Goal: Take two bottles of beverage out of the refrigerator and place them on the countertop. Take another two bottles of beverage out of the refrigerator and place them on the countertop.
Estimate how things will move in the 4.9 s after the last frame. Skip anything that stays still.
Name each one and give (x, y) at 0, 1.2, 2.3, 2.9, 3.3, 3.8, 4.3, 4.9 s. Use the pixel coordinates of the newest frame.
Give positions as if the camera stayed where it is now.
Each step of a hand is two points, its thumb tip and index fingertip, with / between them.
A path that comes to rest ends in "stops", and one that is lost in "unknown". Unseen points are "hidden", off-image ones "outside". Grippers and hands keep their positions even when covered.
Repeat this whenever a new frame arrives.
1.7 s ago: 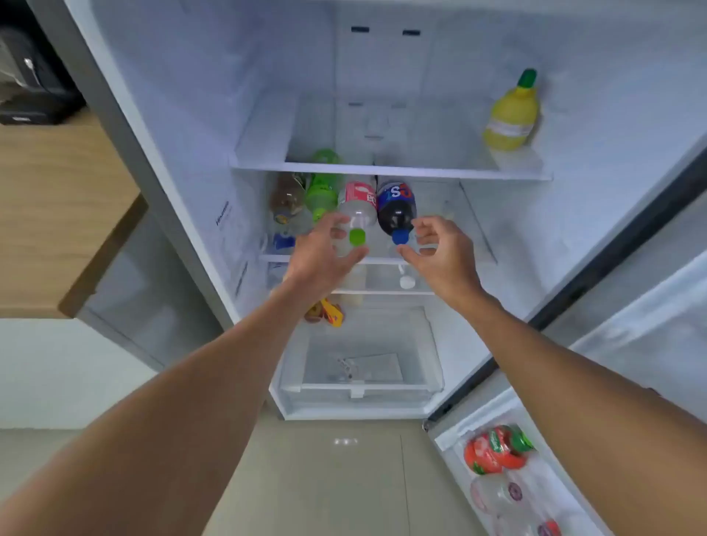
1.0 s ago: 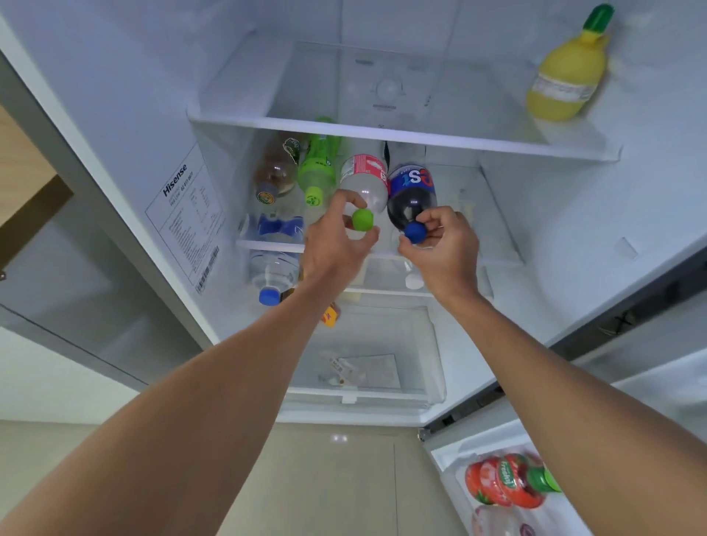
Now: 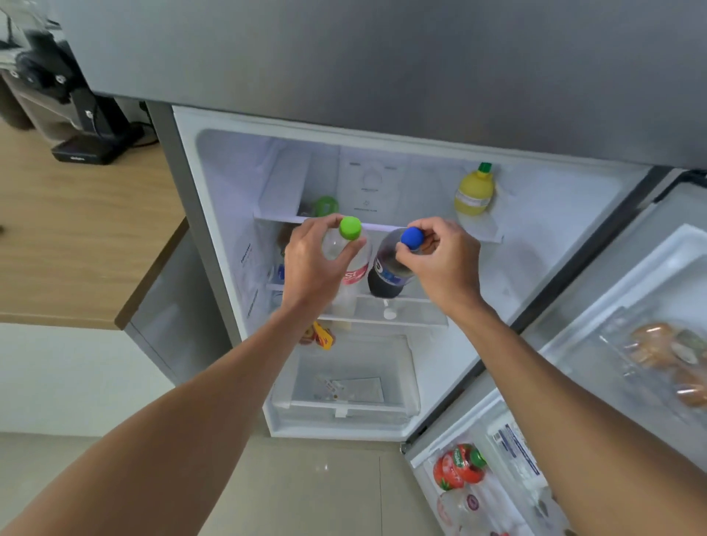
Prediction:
clear soda bottle with pink label and green cap: (348, 265) outside (34, 148) (39, 152) (34, 144) stops
cola bottle with blue label and blue cap: (392, 265) (19, 256) (84, 148) (91, 155) (90, 149) stops
left hand: (363, 239)/(344, 224) outside outside outside outside (57, 281)/(57, 265) (287, 298)/(267, 279) (307, 262)/(283, 247)
right hand: (402, 251)/(410, 232) outside (6, 61)/(21, 54) (8, 66)/(40, 45) outside (156, 336)/(159, 329) (332, 300)/(336, 292) (319, 262)/(325, 242)

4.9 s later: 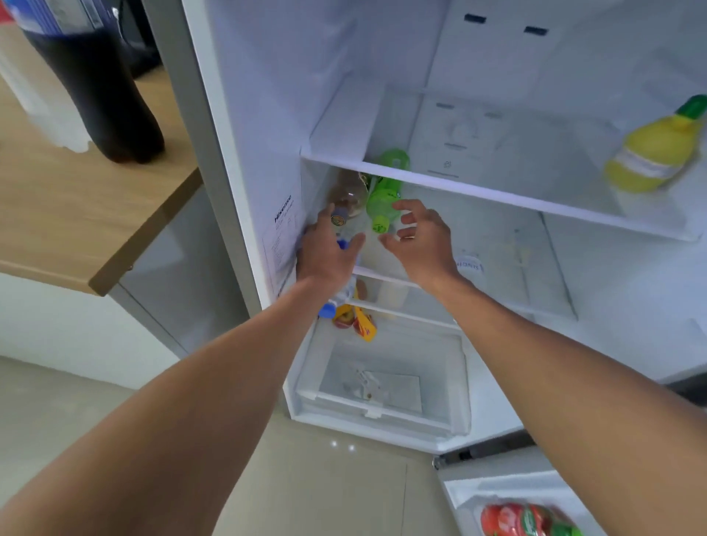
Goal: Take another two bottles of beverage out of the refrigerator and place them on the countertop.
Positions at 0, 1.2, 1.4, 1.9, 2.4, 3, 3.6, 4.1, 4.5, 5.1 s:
clear bottle of brown drink with gray cap: (348, 195) (350, 237) (305, 323) outside outside outside outside outside outside outside
green tea bottle with green label: (386, 192) (421, 252) (404, 335) outside outside outside (3, 71) (16, 75) (30, 84) (30, 84)
left hand: (365, 232)/(335, 208) (376, 235)/(351, 213) (329, 237)/(300, 219) unknown
right hand: (382, 234)/(394, 208) (423, 256)/(443, 232) (397, 279)/(420, 238) unknown

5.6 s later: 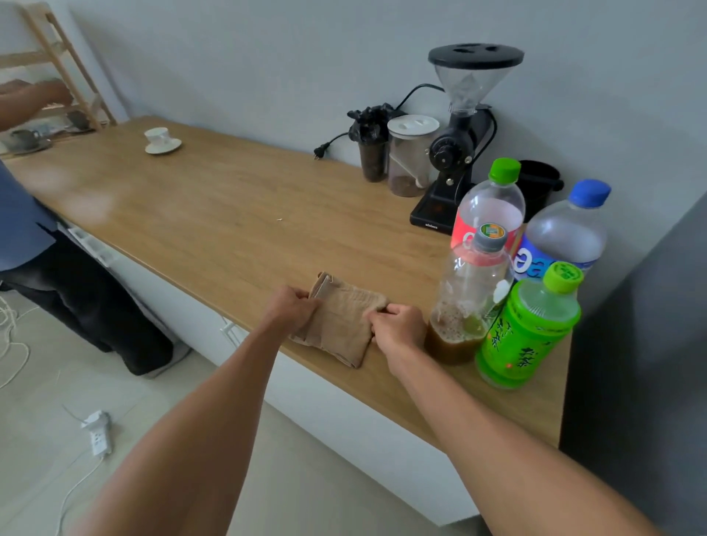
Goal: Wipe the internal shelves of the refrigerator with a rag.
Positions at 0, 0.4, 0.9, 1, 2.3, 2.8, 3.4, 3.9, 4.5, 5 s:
beige rag: (340, 319) (329, 320) (328, 363) (344, 397) outside outside outside outside outside outside
left hand: (319, 298)/(319, 305) (313, 298)/(310, 295) (293, 342)/(292, 325) (301, 371)/(302, 348) outside outside outside outside outside outside
right hand: (370, 319)/(369, 320) (355, 308)/(363, 305) (365, 348)/(370, 336) (390, 374)/(395, 360) outside outside outside outside outside outside

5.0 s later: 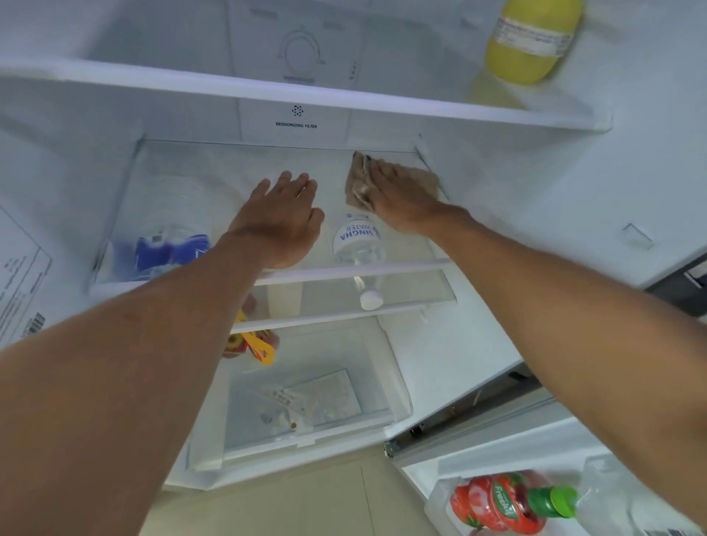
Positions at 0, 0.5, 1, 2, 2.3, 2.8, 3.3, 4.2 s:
beige rag: (389, 183) (392, 173) (392, 179) (378, 205) (372, 172) (354, 186) (381, 168) (393, 213)
right hand: (369, 186)/(378, 164) (377, 173)/(385, 156) (386, 182)/(389, 156) (379, 210)/(377, 191) (365, 174)/(368, 157) (354, 189)/(354, 167) (387, 176)/(393, 170) (415, 227)/(409, 206)

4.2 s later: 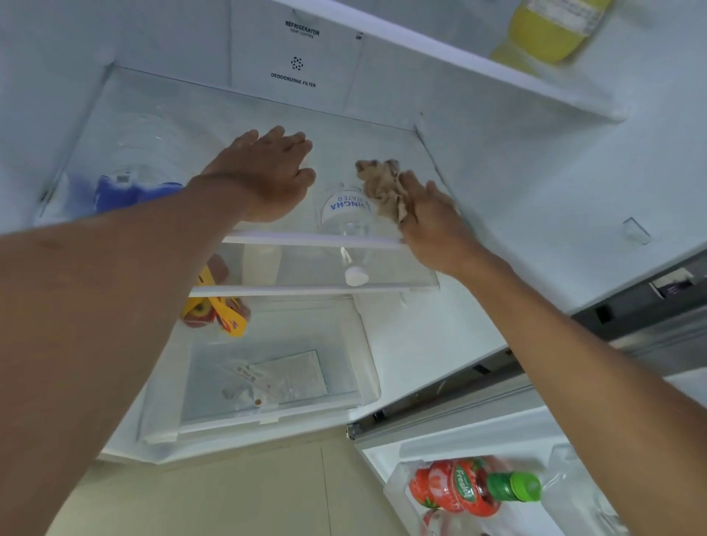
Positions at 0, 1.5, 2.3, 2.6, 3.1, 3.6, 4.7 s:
beige rag: (389, 188) (305, 161) (325, 152) (284, 179) (388, 193) (333, 114) (273, 135)
left hand: (305, 161)/(307, 135) (246, 150)/(232, 117) (233, 148)/(221, 126) (244, 152)/(247, 158) (304, 163)/(298, 147) (274, 151)/(261, 144) (160, 138)/(153, 123)
right hand: (410, 204)/(405, 183) (303, 170)/(313, 165) (342, 154)/(341, 148) (297, 190)/(286, 176) (409, 206)/(394, 186) (341, 119)/(343, 123) (293, 146)/(287, 130)

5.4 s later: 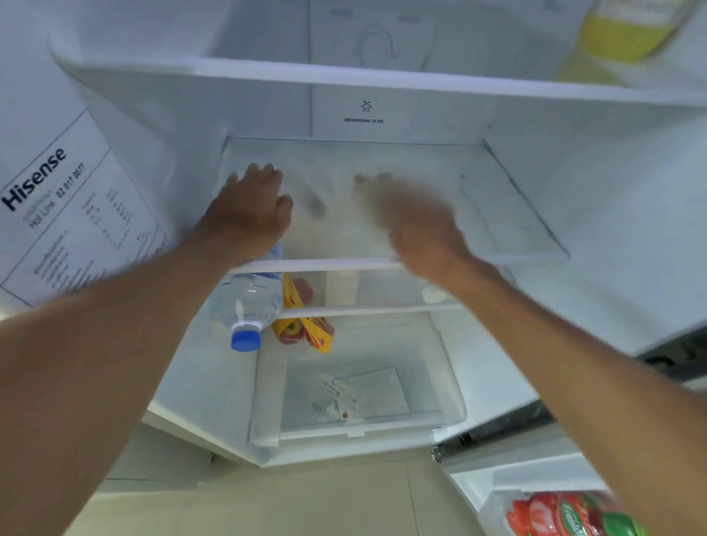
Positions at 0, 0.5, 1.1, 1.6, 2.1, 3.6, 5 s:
beige rag: (387, 199) (440, 204) (465, 172) (456, 188) (417, 189) hidden hidden
left hand: (279, 196)/(274, 188) (393, 196)/(384, 188) (406, 203)/(395, 186) (403, 201)/(388, 185) (392, 159)/(375, 149) unknown
right hand: (402, 223)/(395, 185) (465, 215)/(449, 197) (484, 192)/(472, 161) (478, 202)/(473, 177) (431, 194)/(414, 196) unknown

